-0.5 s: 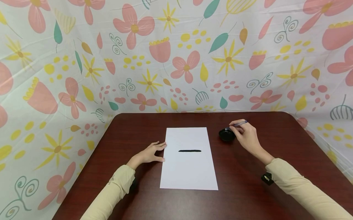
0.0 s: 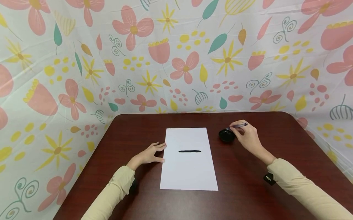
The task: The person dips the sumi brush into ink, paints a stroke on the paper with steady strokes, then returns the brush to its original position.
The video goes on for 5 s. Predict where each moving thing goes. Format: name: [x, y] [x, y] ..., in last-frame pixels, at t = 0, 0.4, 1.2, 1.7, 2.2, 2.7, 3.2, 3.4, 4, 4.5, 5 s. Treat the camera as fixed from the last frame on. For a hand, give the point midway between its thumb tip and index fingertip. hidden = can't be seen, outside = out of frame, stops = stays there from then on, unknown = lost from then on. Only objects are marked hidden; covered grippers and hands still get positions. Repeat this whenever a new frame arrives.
gray-handled sumi brush: [238, 126] [237, 127] [237, 135] [240, 139] [242, 142] [244, 144] [245, 145] [245, 145] [245, 147] stops
right hand: [236, 128] [237, 128] [241, 133] [244, 138] [247, 141] [248, 143] [249, 145] [248, 145] [250, 148] [246, 147] [246, 148]

